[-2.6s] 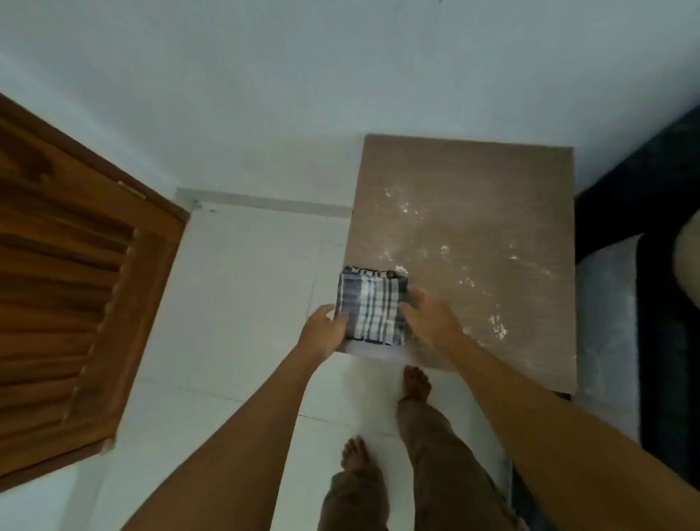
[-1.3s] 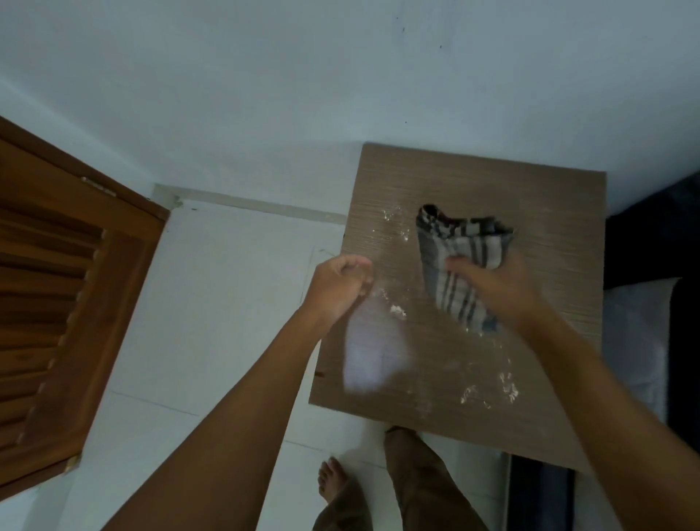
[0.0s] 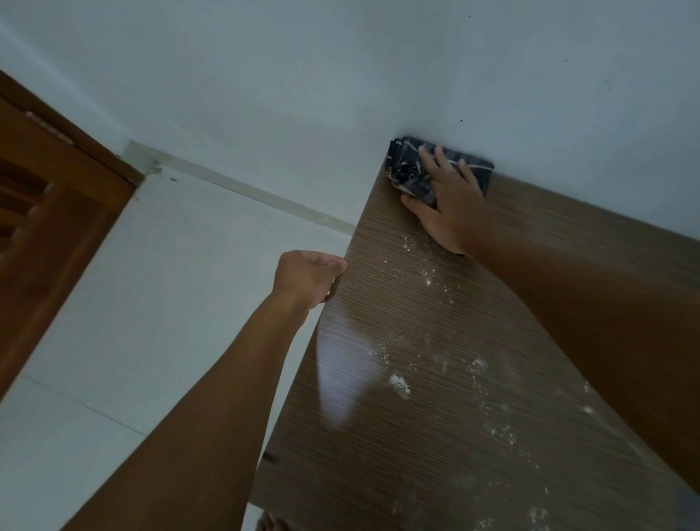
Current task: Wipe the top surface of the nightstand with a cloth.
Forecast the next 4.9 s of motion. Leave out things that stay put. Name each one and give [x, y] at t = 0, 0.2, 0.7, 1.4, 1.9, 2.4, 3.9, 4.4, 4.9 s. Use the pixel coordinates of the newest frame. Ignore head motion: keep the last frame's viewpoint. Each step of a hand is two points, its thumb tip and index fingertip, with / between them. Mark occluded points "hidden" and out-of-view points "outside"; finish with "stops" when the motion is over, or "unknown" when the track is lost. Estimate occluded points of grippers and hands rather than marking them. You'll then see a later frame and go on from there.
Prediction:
folded plaid cloth: [435, 175] [434, 178] [403, 246] [374, 396] [615, 280] [539, 205] [607, 470] outside [650, 253]
left hand: [344, 265]/[345, 265] [342, 263]/[344, 264] [340, 269]/[345, 272] [341, 274]/[352, 289] [430, 285]/[408, 232] [432, 294]/[413, 227] [447, 322]/[440, 248] [485, 332]/[481, 255] [500, 334]/[501, 258]
right hand: [406, 192]/[418, 149] [401, 198]/[420, 149] [377, 276]/[373, 232] [353, 418]/[343, 373] [613, 249]/[592, 272] [509, 222]/[512, 199] [645, 442]/[598, 420] outside [604, 266]/[627, 218]

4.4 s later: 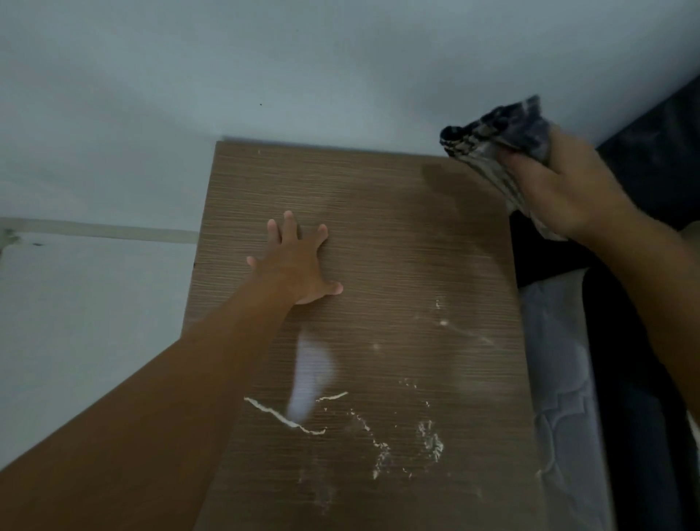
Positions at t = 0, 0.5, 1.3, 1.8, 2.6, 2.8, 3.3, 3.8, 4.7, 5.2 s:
folded plaid cloth: [503, 151] [446, 178] [401, 360] [487, 307] [455, 180] [458, 182] [473, 250] [470, 361] outside [490, 484]
left hand: [343, 286]/[324, 220] [356, 283]/[342, 218] [360, 284]/[343, 218] [376, 296]/[355, 226] [386, 293]/[361, 225] [387, 293]/[361, 226] [386, 294]/[361, 225] [382, 313]/[359, 243] [376, 351]/[359, 277] [377, 351]/[359, 272]
right hand: [500, 144]/[493, 141] [418, 200]/[423, 155] [379, 409]/[365, 351] [486, 299]/[470, 308] [431, 209]/[427, 163] [431, 206]/[436, 161] [444, 275]/[448, 228] [434, 381]/[440, 333] outside [441, 462]/[499, 440]

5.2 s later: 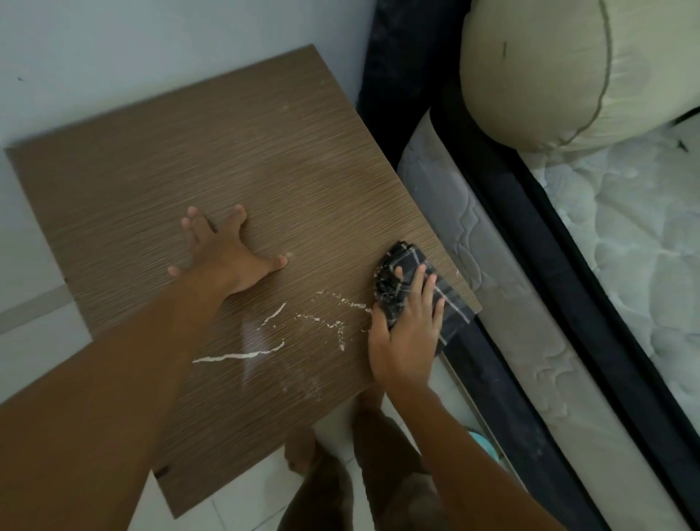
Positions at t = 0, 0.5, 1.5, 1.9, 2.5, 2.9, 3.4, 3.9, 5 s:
folded plaid cloth: [418, 293] [316, 329] [243, 228] [280, 340] [92, 227] [77, 240] [108, 357] [241, 396] [234, 417]
left hand: [291, 258]/[239, 204] [287, 260]/[238, 203] [176, 295]/[161, 250] [176, 307]/[164, 263] [82, 394]/[78, 387] [129, 417]/[137, 413] [130, 429]/[145, 421] [133, 434]/[144, 428] [144, 419]/[134, 404]
right hand: [378, 303]/[410, 260] [270, 346]/[292, 291] [244, 269]/[215, 235] [300, 372]/[253, 350] [93, 222]/[135, 238] [64, 272]/[40, 223] [145, 379]/[70, 368] [281, 406]/[215, 414] [232, 409]/[266, 403]

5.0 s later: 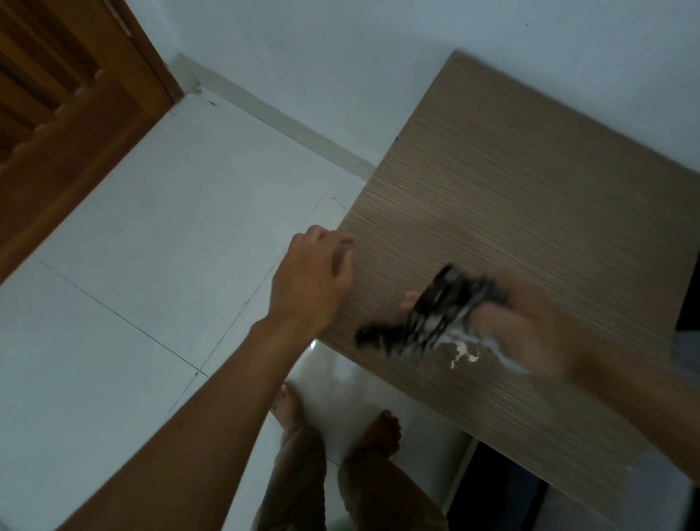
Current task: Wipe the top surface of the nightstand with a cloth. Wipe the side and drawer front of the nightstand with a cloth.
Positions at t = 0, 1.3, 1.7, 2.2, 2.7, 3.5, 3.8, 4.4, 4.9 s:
folded plaid cloth: [440, 317] [439, 331] [364, 433] outside [577, 410] outside [600, 451] outside outside
left hand: [351, 250]/[351, 236] [388, 289]/[403, 246] [391, 315]/[402, 262] [442, 361]/[449, 287] [447, 365]/[455, 290] [447, 363]/[454, 291] [447, 363]/[454, 291] [439, 379]/[437, 310] [440, 380]/[428, 305]
right hand: [457, 312]/[461, 338] [418, 362]/[419, 305] [364, 447]/[351, 441] outside [544, 426]/[575, 374] outside [576, 452]/[622, 430] outside outside

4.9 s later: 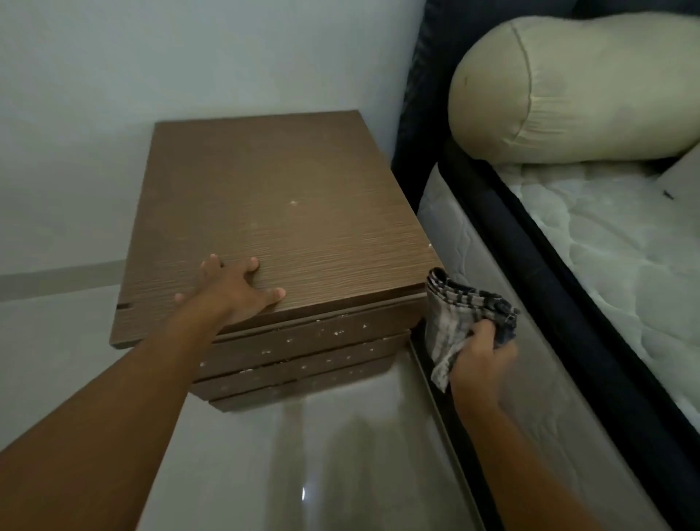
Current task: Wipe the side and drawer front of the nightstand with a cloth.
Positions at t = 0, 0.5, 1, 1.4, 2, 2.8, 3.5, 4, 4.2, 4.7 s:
folded plaid cloth: [464, 321] [464, 323] [410, 313] [303, 343] [125, 392] [367, 397] [410, 323] [381, 336] [347, 342] [239, 368]
brown wooden drawer: [312, 338] [312, 338] [312, 338] [312, 338] [312, 338] [294, 344] [296, 361] [293, 366] [300, 367] [308, 365]
left hand: [287, 289]/[252, 262] [277, 292]/[251, 280] [214, 323]/[206, 318] [149, 345]/[131, 319] [57, 352]/[111, 341] [155, 350]/[142, 349] [153, 369]/[143, 363] [149, 372]/[149, 374] [148, 376]/[152, 373] [143, 390]/[153, 372]
right hand: [483, 321]/[482, 316] [464, 319]/[452, 329] [387, 325]/[407, 294] [273, 357]/[309, 318] [108, 421]/[99, 384] [355, 384]/[358, 372] [407, 340]/[413, 318] [363, 338]/[372, 344] [333, 347]/[339, 349] [225, 379]/[232, 367]

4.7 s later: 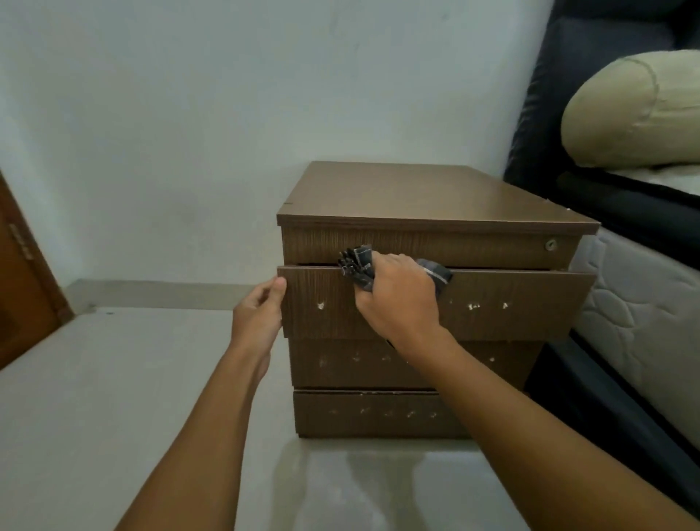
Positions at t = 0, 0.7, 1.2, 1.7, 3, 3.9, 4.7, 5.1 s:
folded plaid cloth: [374, 269] [243, 247] [319, 226] [442, 282] [480, 296] [303, 298] [323, 331] [390, 366]
brown wooden drawer: [435, 305] [436, 303] [433, 302] [423, 296] [430, 296] stops
left hand: [280, 279]/[287, 276] [270, 310]/[278, 309] [281, 297]/[286, 294] [282, 290]/[285, 291] [291, 285]/[283, 281] [236, 261]/[290, 289] [288, 335]/[300, 343] [298, 329]/[293, 337]
right hand: [359, 277]/[366, 270] [230, 249]/[235, 261] [319, 194]/[310, 204] [442, 268]/[437, 278] [447, 282]/[488, 274] [265, 306]/[300, 271] [335, 288]/[322, 310] [393, 323]/[383, 341]

